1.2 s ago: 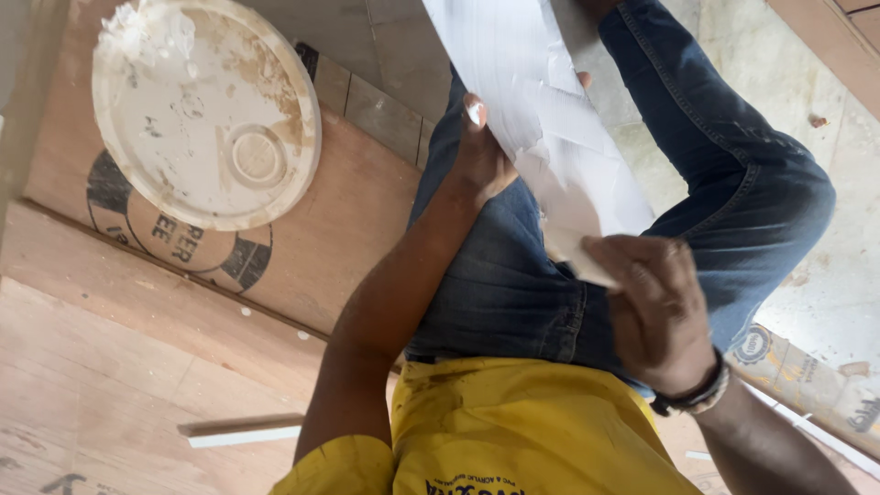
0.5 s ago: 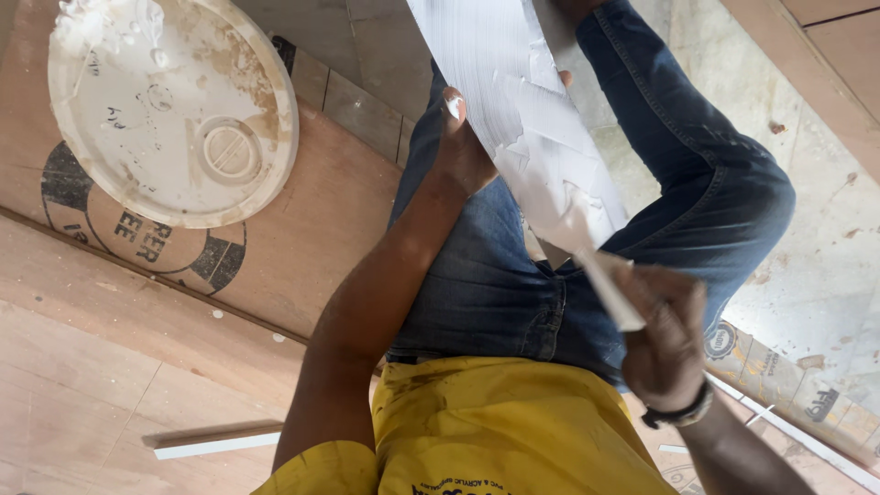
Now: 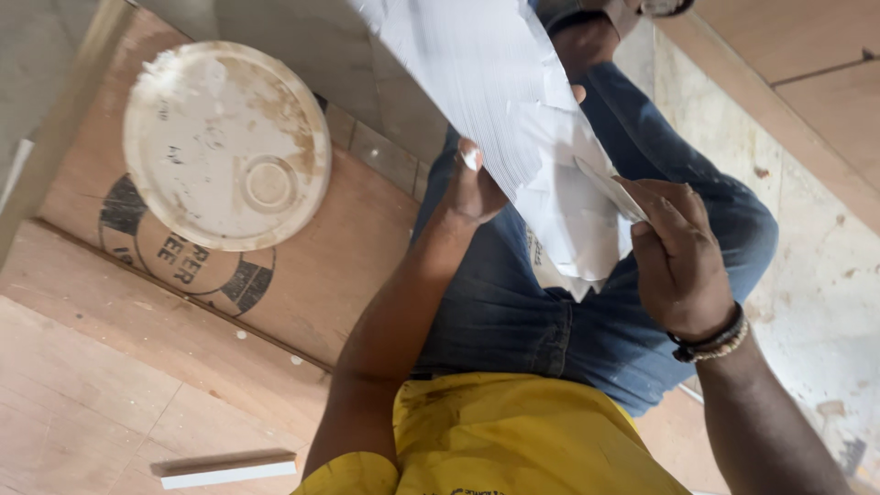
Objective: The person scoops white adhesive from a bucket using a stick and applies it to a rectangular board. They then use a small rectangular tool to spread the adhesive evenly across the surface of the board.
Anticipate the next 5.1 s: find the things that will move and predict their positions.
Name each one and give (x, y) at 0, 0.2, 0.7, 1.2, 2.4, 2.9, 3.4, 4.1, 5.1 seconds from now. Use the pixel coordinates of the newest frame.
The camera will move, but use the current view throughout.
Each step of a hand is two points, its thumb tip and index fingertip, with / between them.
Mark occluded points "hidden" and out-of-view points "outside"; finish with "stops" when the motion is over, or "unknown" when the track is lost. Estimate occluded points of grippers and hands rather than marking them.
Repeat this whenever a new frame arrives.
long adhesive-coated laminate strip: (481, 69) (412, 54) outside outside (186, 113) (239, 74) (444, 69) (500, 118) (510, 131)
small rectangular spreader: (609, 190) (582, 163) outside hidden outside (496, 23) (716, 176) (672, 204) (587, 214)
left hand: (466, 154)/(538, 85) (409, 148)/(485, 41) outside outside (229, 144)/(240, 99) (307, 117)/(321, 77) (462, 129)/(500, 84) (478, 153)/(541, 120) (474, 171)/(540, 131)
right hand: (645, 222)/(623, 186) (626, 199)/(597, 151) outside outside outside (517, 44)/(515, 19) (739, 159)/(736, 163) (691, 228)/(682, 210) (622, 227)/(597, 210)

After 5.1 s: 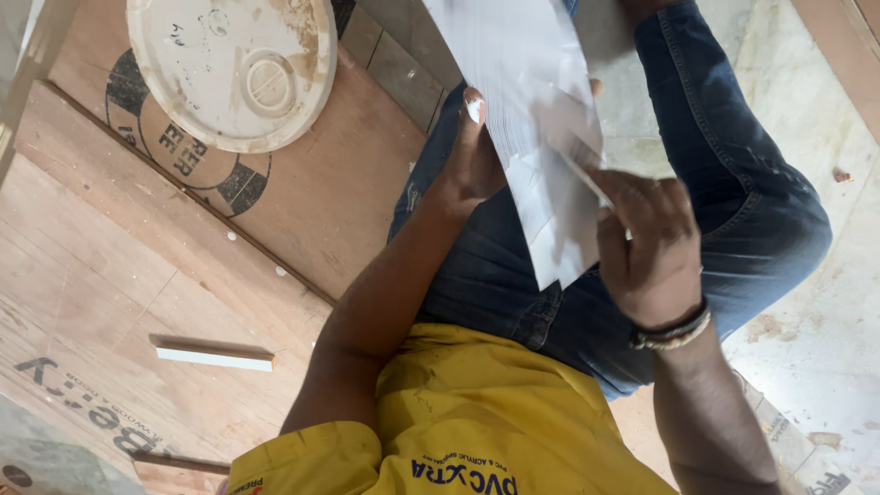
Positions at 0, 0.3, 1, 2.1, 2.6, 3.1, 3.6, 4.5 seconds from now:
long adhesive-coated laminate strip: (520, 62) (483, 42) (485, 40) (451, 44) (468, 40) (487, 57) (473, 63) outside
small rectangular spreader: (586, 179) (557, 274) (579, 211) (657, 256) (609, 203) (554, 136) (664, 255) (650, 108)
left hand: (464, 103)/(560, 69) (436, 82)/(531, 52) (466, 93)/(539, 61) (401, 67)/(490, 36) (432, 71)/(522, 45) (426, 82)/(511, 58) (417, 78)/(488, 48) (486, 124)/(532, 97)
right hand: (622, 202)/(599, 177) (604, 275)/(579, 243) (595, 217)/(566, 182) (666, 264)/(654, 241) (628, 199)/(606, 189) (569, 160)/(561, 137) (671, 260)/(669, 245) (647, 125)/(661, 119)

